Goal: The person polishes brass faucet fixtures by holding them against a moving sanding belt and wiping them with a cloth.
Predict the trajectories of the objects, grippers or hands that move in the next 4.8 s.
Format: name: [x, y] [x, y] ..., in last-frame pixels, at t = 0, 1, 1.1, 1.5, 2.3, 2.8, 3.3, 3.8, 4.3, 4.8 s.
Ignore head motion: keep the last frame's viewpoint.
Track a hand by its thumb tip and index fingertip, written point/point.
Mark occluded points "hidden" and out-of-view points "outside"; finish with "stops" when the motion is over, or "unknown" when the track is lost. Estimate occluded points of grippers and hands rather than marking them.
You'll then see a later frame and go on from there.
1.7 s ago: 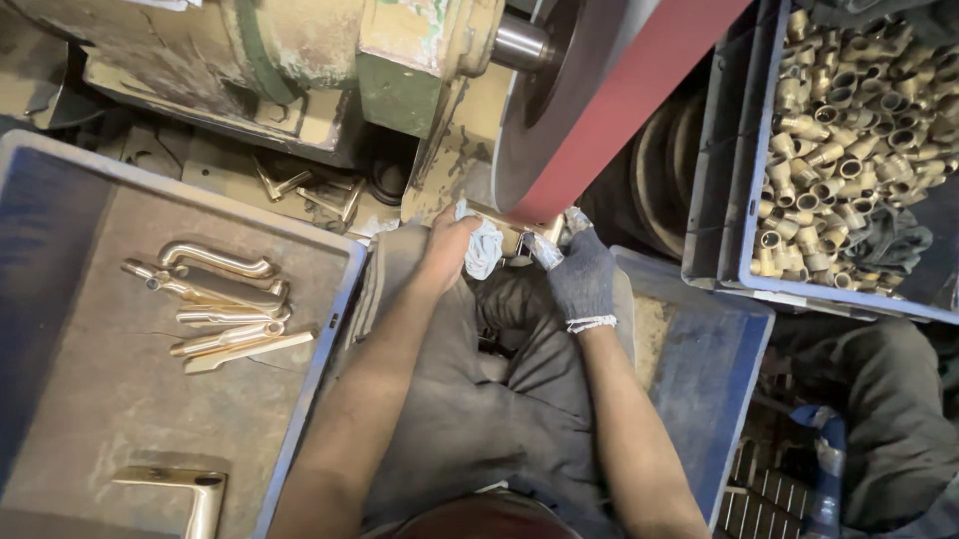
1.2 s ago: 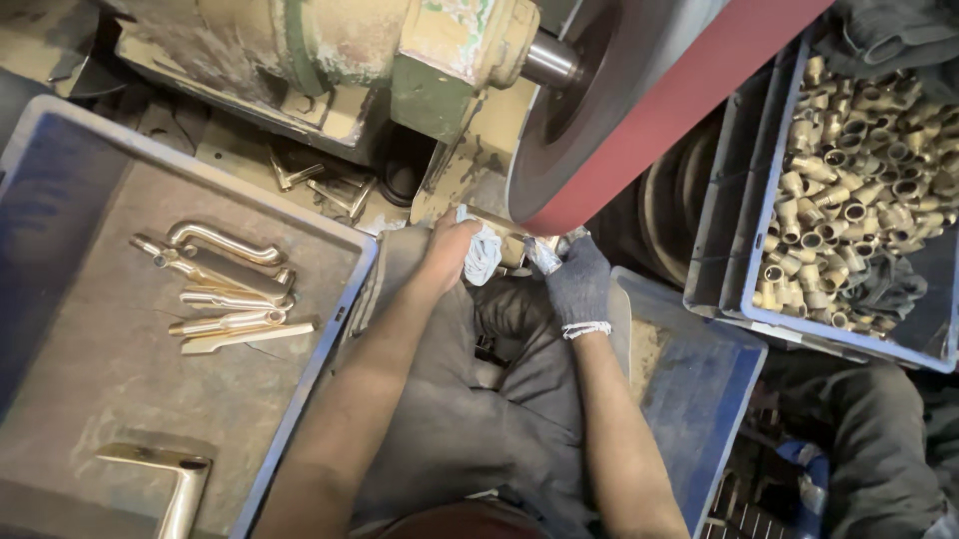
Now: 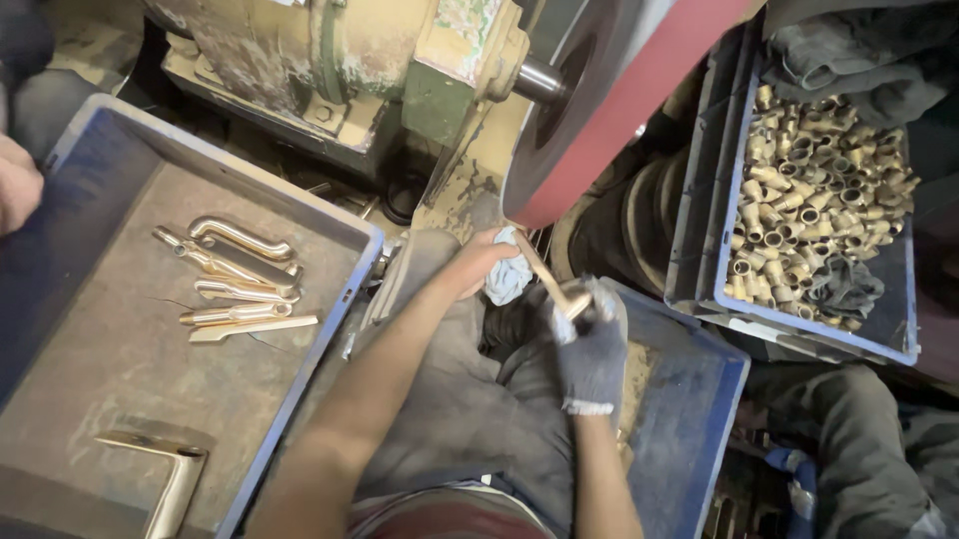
light blue cloth: [506, 274] [500, 309] [499, 308] [500, 309] [513, 292] [495, 288] [487, 288] [523, 282] [508, 302] [507, 313]
brass faucet spout: [547, 279] [526, 318] [526, 318] [527, 314] [526, 283] [513, 270] [506, 276] [544, 284] [710, 346] hidden
left hand: [517, 251]/[529, 241] [503, 283]/[526, 258] [500, 284]/[526, 258] [516, 285]/[527, 264] [537, 289]/[534, 259] [525, 263]/[517, 259] [518, 259]/[508, 261] [544, 293]/[543, 266] [532, 311]/[522, 289] [533, 320]/[523, 296]
right hand: [554, 309]/[590, 284] [524, 364]/[552, 339] [525, 363]/[553, 338] [525, 361]/[555, 333] [511, 308]/[516, 289] [496, 299]/[492, 288] [497, 300]/[488, 295] [528, 299]/[540, 277] [673, 334]/[697, 321] [610, 496]/[604, 496]

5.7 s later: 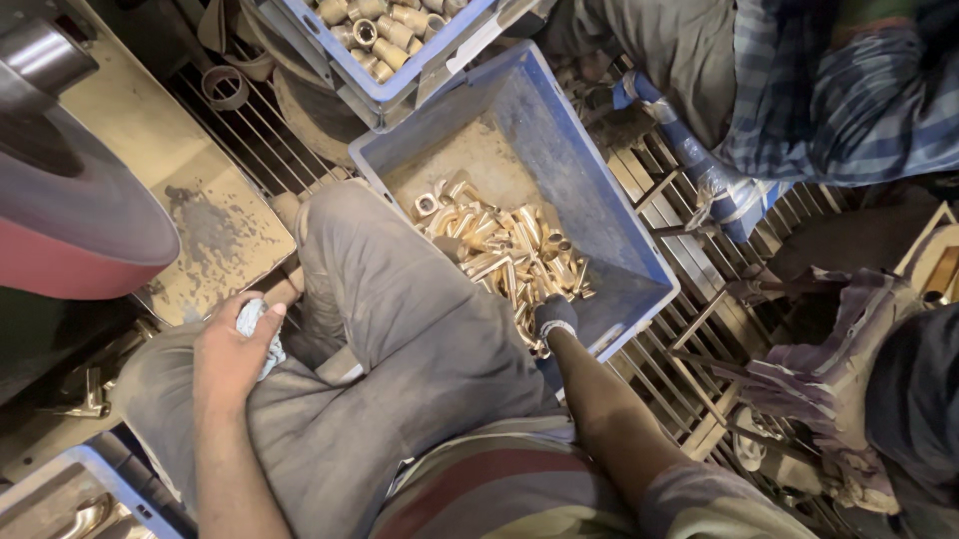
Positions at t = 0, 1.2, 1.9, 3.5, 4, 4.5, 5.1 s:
light blue cloth: [259, 329] [247, 333] [168, 383] hidden hidden hidden outside
left hand: [280, 307]/[257, 295] [249, 302]/[239, 290] [201, 375]/[163, 369] unknown
right hand: [539, 300]/[544, 302] [496, 180]/[496, 164] [274, 227]/[261, 207] [274, 240]/[254, 215] [275, 243]/[259, 218] [280, 240]/[265, 218] [273, 239]/[257, 220]

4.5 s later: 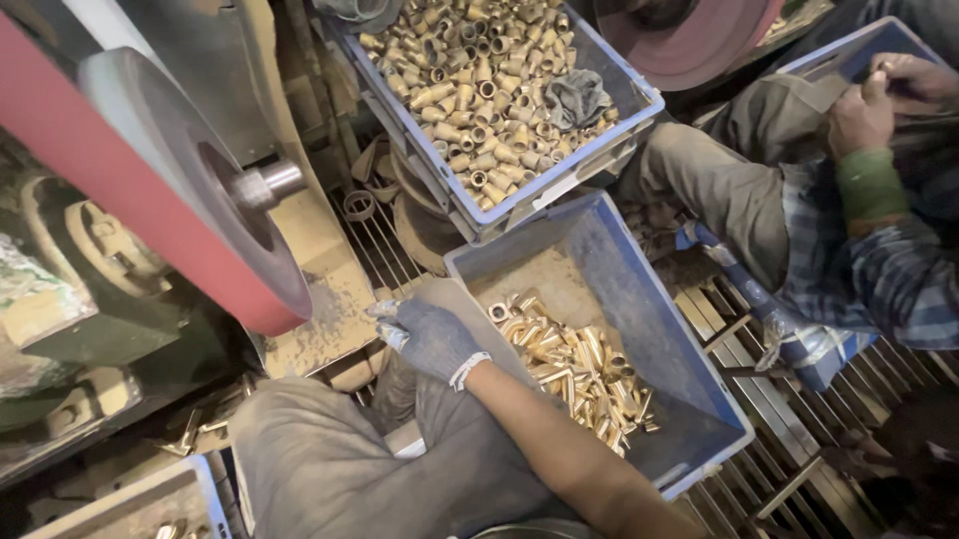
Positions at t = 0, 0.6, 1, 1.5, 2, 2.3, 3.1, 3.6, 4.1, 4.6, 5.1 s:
light blue cloth: hidden outside outside outside outside outside [233, 497] [310, 426] [319, 393] [325, 370] [327, 345]
long flat brass faucet spout: hidden hidden hidden hidden outside outside [296, 450] [323, 432] [323, 403] [316, 365] [319, 348]
left hand: [223, 508]/[199, 502] outside outside outside outside outside [254, 502]/[208, 485] [275, 404]/[292, 378] [290, 365]/[312, 355] [306, 341]/[321, 334] [308, 330]/[322, 321]
right hand: [382, 330]/[373, 313] [378, 329]/[368, 313] [341, 345]/[330, 325] [305, 361]/[295, 341] [324, 406]/[322, 376] [294, 537]/[269, 537] [330, 514]/[315, 467] [338, 513]/[312, 451] [326, 496]/[293, 436] [306, 413]/[304, 410] [299, 382]/[310, 382]

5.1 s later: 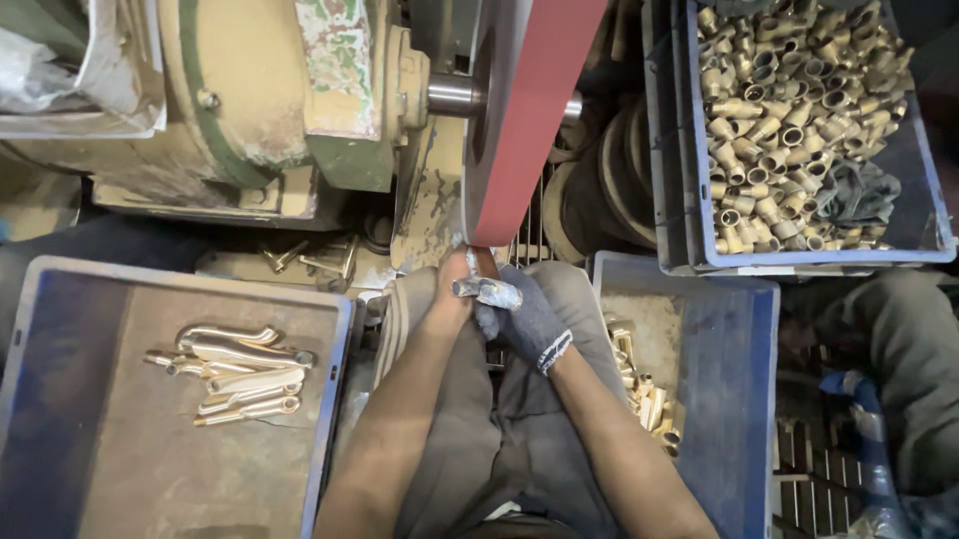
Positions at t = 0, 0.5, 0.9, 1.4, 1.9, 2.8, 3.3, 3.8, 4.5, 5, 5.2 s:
light blue cloth: [469, 260] [469, 259] [469, 258] [469, 268] [470, 290] [472, 353] [473, 346] [469, 316] [466, 283] stops
long flat brass faucet spout: [482, 265] [470, 265] [486, 265] [489, 271] [477, 264] [502, 350] [504, 360] [495, 310] [486, 283] [481, 278] [478, 275]
left hand: [465, 237]/[477, 237] [469, 230]/[484, 229] [474, 236]/[485, 236] [474, 250]/[483, 251] [470, 242]/[477, 244] [464, 331]/[479, 295] [469, 320]/[483, 293] [467, 282]/[488, 281] [467, 269]/[475, 261] [466, 264]/[471, 262] [467, 261]/[475, 262]
right hand: [481, 291]/[485, 295] [482, 258]/[477, 264] [482, 285]/[490, 294] [481, 297]/[497, 303] [482, 263]/[482, 280] [515, 422]/[511, 366] [519, 460]/[512, 369] [514, 350]/[492, 333] [487, 308]/[480, 302] [495, 274]/[482, 273] [492, 267]/[479, 268]

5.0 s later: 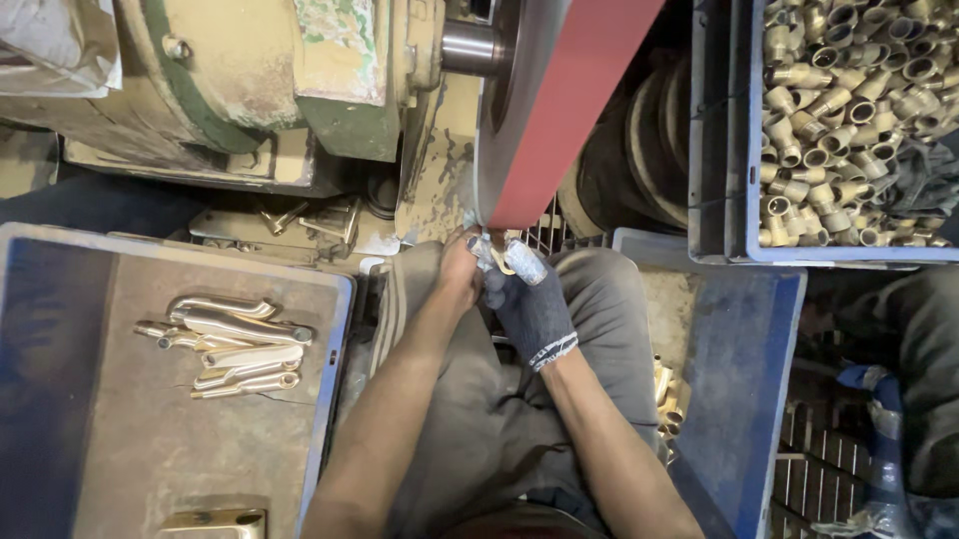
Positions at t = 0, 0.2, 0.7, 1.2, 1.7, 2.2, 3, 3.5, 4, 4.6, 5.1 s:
light blue cloth: [479, 247] [478, 241] [477, 243] [493, 313] [490, 326] [474, 287] [475, 240] [477, 231] [475, 230] [473, 229] [505, 322]
long flat brass faucet spout: [498, 247] [495, 243] [501, 244] [543, 335] [544, 362] [516, 313] [497, 249] [495, 231] [485, 228] [498, 238] [555, 329]
left hand: [481, 227]/[487, 224] [483, 224]/[491, 225] [482, 226]/[487, 218] [492, 307]/[504, 270] [486, 304]/[505, 275] [476, 248]/[489, 242] [473, 208]/[489, 209] [476, 204]/[491, 206] [478, 208]/[496, 209] [480, 216]/[491, 209] [503, 305]/[520, 274]
right hand: [516, 249]/[501, 246] [513, 241]/[497, 239] [523, 266]/[509, 260] [560, 352]/[531, 336] [553, 461]/[553, 375] [508, 399]/[511, 357] [496, 282]/[500, 297] [482, 245]/[495, 266] [480, 237]/[490, 262] [482, 269]/[501, 294] [563, 412]/[555, 377]

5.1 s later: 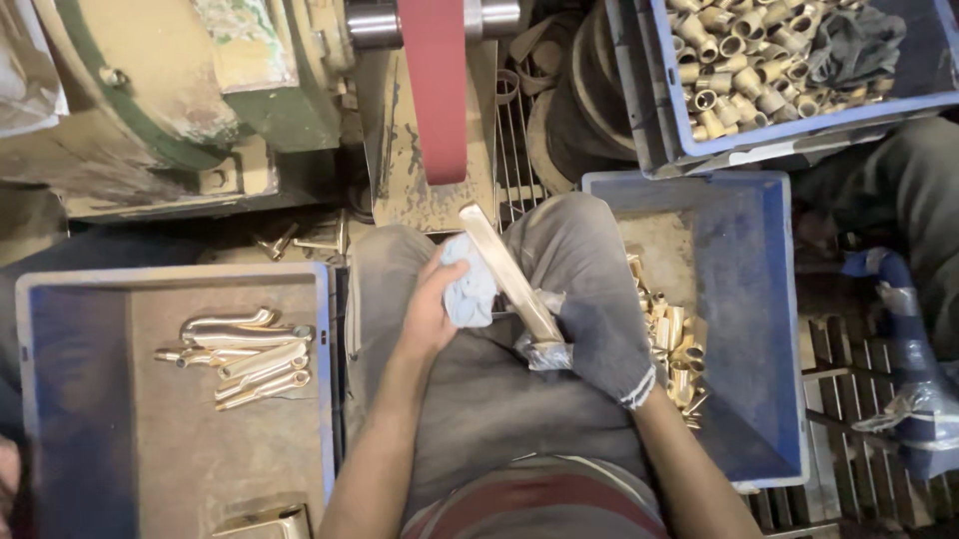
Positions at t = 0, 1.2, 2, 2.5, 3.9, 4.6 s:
light blue cloth: [468, 283] [470, 298] [459, 275] [457, 243] [473, 245] [475, 273]
long flat brass faucet spout: [509, 275] [505, 281] [459, 257] [466, 225] [506, 225] [725, 298]
left hand: [460, 266]/[473, 237] [464, 275]/[480, 249] [477, 257]/[470, 248] [479, 230]/[466, 211] [500, 251]/[476, 215] [500, 278]/[484, 251]
right hand: [528, 346]/[515, 316] [534, 334]/[524, 319] [483, 286]/[494, 258] [470, 270]/[475, 247] [497, 246]/[506, 228] [674, 301]/[674, 295]

